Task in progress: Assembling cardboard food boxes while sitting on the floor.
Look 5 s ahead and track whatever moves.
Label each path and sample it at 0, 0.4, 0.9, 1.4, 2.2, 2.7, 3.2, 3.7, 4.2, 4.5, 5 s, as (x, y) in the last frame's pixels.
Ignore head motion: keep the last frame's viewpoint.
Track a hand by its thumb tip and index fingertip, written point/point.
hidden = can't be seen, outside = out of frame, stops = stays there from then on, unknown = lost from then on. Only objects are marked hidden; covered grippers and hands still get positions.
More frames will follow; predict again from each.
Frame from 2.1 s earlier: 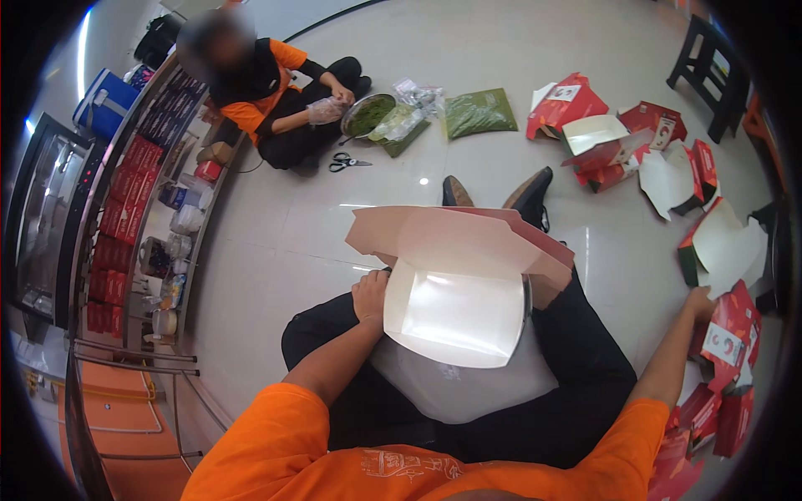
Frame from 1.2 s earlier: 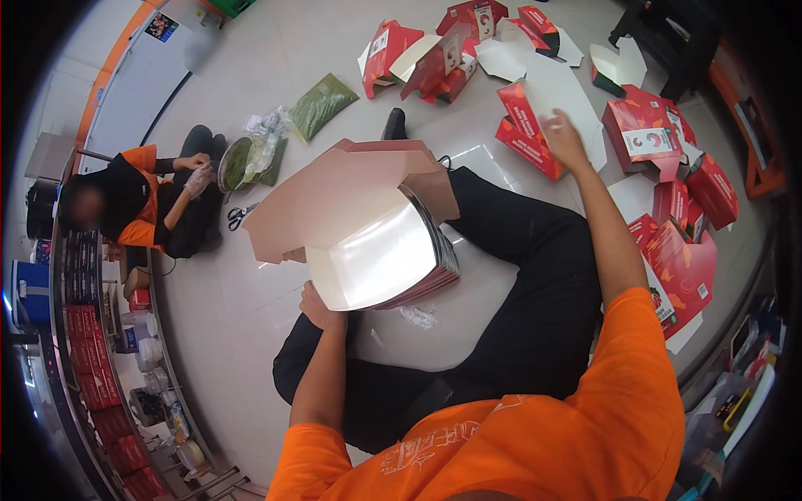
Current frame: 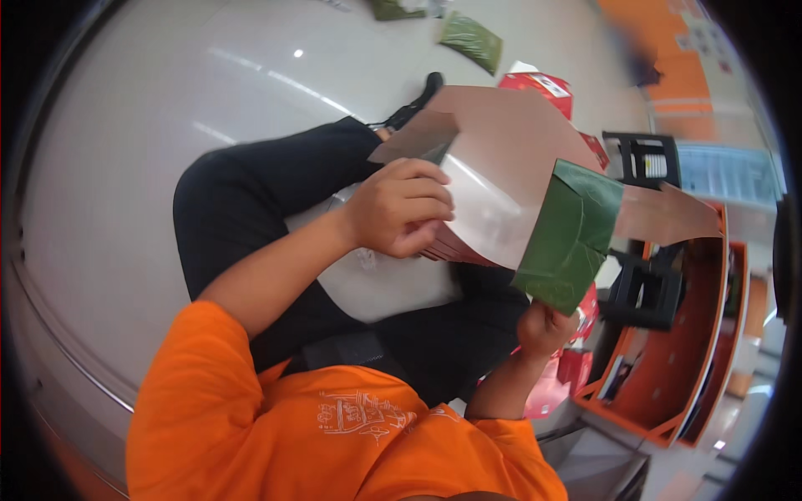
red and green cardboard food box: (583, 232) (523, 167) (511, 163) (505, 168) (481, 175) (477, 169) (520, 184) (524, 186) (516, 187) stops
left hand: (427, 219)/(443, 217) (426, 201)/(439, 156) (429, 208)/(428, 146) (434, 221)/(436, 158) (410, 189)/(426, 188) (373, 163)/(398, 174) (525, 272)/(552, 233) (509, 256)/(525, 223) (500, 259)/(509, 224) (484, 267)/(476, 233) (530, 217)/(506, 207)
right hand: (542, 290)/(545, 271) (546, 276)/(532, 234) (528, 274)/(513, 232) (525, 271)/(507, 236) (532, 253)/(542, 233) (491, 270)/(519, 238) (490, 260)/(512, 240) (487, 258)/(509, 241) (487, 264)/(512, 238) (505, 268)/(526, 236) (512, 248)/(521, 231)

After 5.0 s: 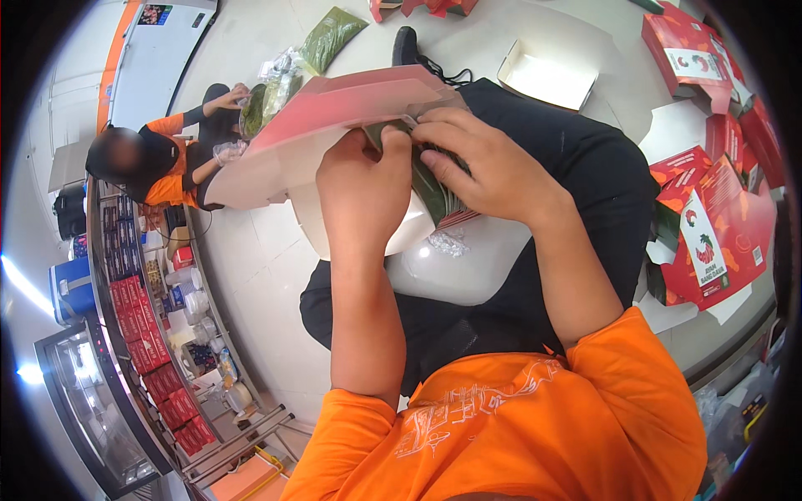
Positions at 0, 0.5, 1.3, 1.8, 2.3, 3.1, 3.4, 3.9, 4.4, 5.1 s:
red and green cardboard food box: (551, 69) (551, 69) (551, 69) (551, 69) (551, 69) (573, 62) (582, 42) (643, 31) (501, 179) (392, 232)
left hand: (394, 131)/(388, 146) (393, 149)/(387, 152) (426, 123)/(415, 137) (420, 145)/(417, 140) (434, 148)/(427, 145) (352, 241)/(338, 222) (377, 217)/(384, 198) (348, 227)/(328, 200) (375, 216)/(359, 195) (387, 245)/(364, 225)
right hand: (430, 164)/(422, 139) (423, 147)/(421, 128) (508, 98)/(498, 101) (441, 140)/(436, 124) (443, 149)/(439, 140) (544, 79)/(545, 78) (581, 39)/(581, 29) (672, 87)/(688, 51) (506, 239)/(484, 221) (444, 300)/(409, 315)

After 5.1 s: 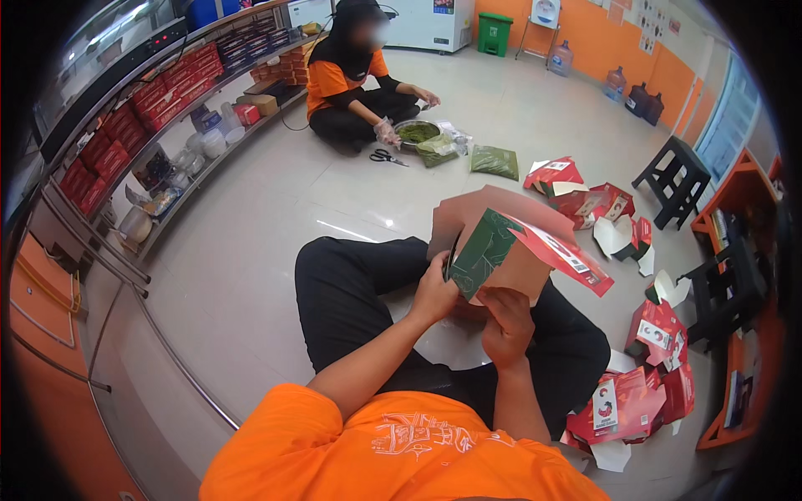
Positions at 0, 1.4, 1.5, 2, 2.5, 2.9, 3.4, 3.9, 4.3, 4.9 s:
stack of nested red food boxes: (466, 282) (466, 282) (466, 282) (458, 335) (464, 325) (469, 322) (468, 308) stops
red and green cardboard food box: (514, 257) (509, 277) (513, 279) (501, 281) (498, 269) (494, 261) (494, 256) (493, 253) (503, 246) (494, 247)
left hand: (459, 271)/(445, 253) (418, 273)/(433, 253) (430, 278)/(446, 254) (431, 286)/(441, 263) (420, 267)/(426, 270) (431, 294)/(451, 308) (428, 287)/(443, 290) (413, 255)/(414, 246) (455, 253)/(447, 234) (451, 236)/(445, 230)
right hand: (492, 310)/(480, 297) (477, 332)/(477, 323) (476, 333)/(477, 323) (500, 344)/(515, 311) (492, 340)/(516, 325) (493, 336)/(514, 332) (497, 318)/(515, 315) (506, 307)/(516, 308) (524, 298)/(530, 298) (520, 296)/(527, 290)

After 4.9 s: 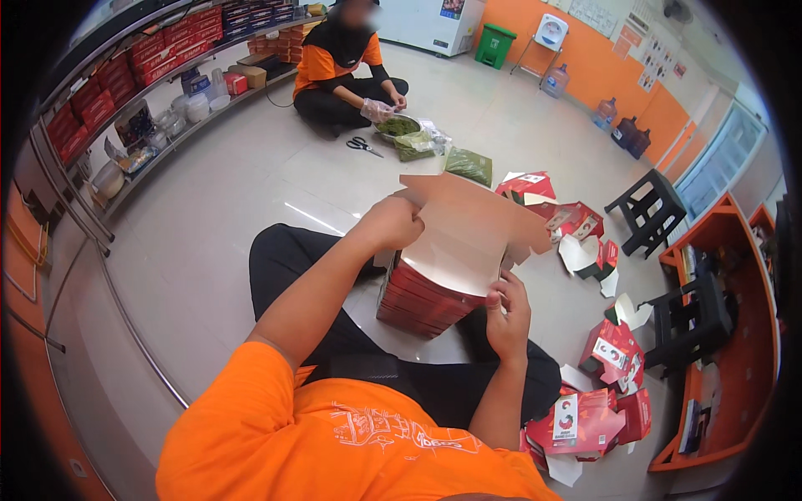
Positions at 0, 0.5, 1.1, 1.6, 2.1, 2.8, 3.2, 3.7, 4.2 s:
red and green cardboard food box: (461, 240) (463, 244) (474, 238) (512, 215) (464, 236) (463, 226) (460, 233) (457, 235) (456, 240)
left hand: (419, 226)/(413, 221) (418, 228)/(413, 223) (430, 210)/(424, 222) (408, 231)/(407, 227) (407, 231)/(416, 208) (418, 223)/(421, 206) (415, 216)/(413, 211) (400, 216)/(394, 210) (407, 218)/(390, 213)
right hand: (481, 293)/(489, 290) (500, 268)/(501, 257) (518, 270)/(514, 253) (511, 269)/(512, 247) (509, 271)/(513, 243) (507, 240)/(510, 251) (502, 243)/(505, 257) (493, 263)/(490, 256) (475, 269)/(477, 263)

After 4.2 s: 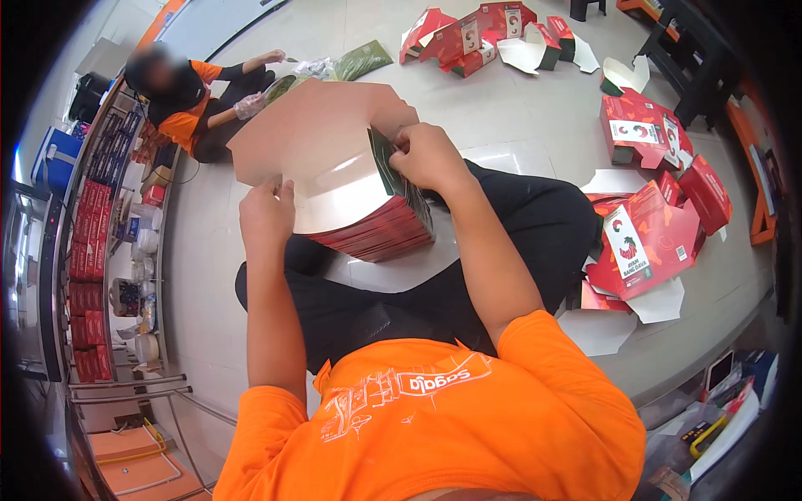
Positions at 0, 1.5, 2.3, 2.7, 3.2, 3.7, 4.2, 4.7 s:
red and green cardboard food box: (332, 163) (340, 162) (333, 167) (334, 160) (304, 174) stops
red and green cardboard food box: (643, 240) (643, 240) (643, 240) (643, 240) (648, 237) (663, 186) (473, 190) (394, 214)
left hand: (292, 181)/(282, 188) (288, 179)/(282, 176) (293, 183)/(290, 178) (295, 181)/(289, 175) (316, 237)/(310, 229) (327, 237)/(310, 220) (428, 287)/(368, 216) (401, 294)/(306, 241)
right hand: (397, 158)/(400, 149) (394, 158)/(393, 157) (386, 139)/(388, 135) (392, 140)/(396, 138) (677, 247)/(710, 248) (688, 220)/(705, 213) (556, 217)/(572, 168) (469, 148)/(461, 73)

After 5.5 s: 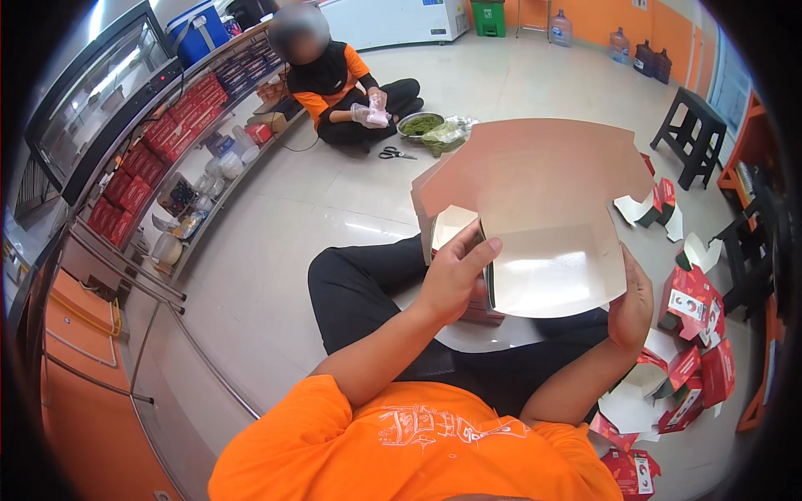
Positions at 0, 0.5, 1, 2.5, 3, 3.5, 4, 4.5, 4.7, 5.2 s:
red and green cardboard food box: (545, 232) (523, 196) (523, 179) (501, 203) (496, 197) (495, 207) (485, 205) (467, 206) (466, 206) (458, 212)
left hand: (494, 241)/(498, 220) (467, 187)/(469, 187) (443, 211)/(438, 205) (434, 238)/(435, 222) (439, 241)/(437, 238) (440, 230)/(444, 223) (431, 214)/(421, 200) (524, 207)/(499, 217) (519, 216)/(501, 224) (521, 218)/(502, 226)
right hand: (632, 258)/(610, 240) (585, 237)/(577, 218) (546, 232)/(549, 211) (545, 240)/(546, 219) (476, 256)/(477, 222) (452, 267)/(442, 242) (554, 223)/(548, 225) (517, 246)/(519, 234) (518, 248)/(521, 236) (517, 237)/(516, 238)

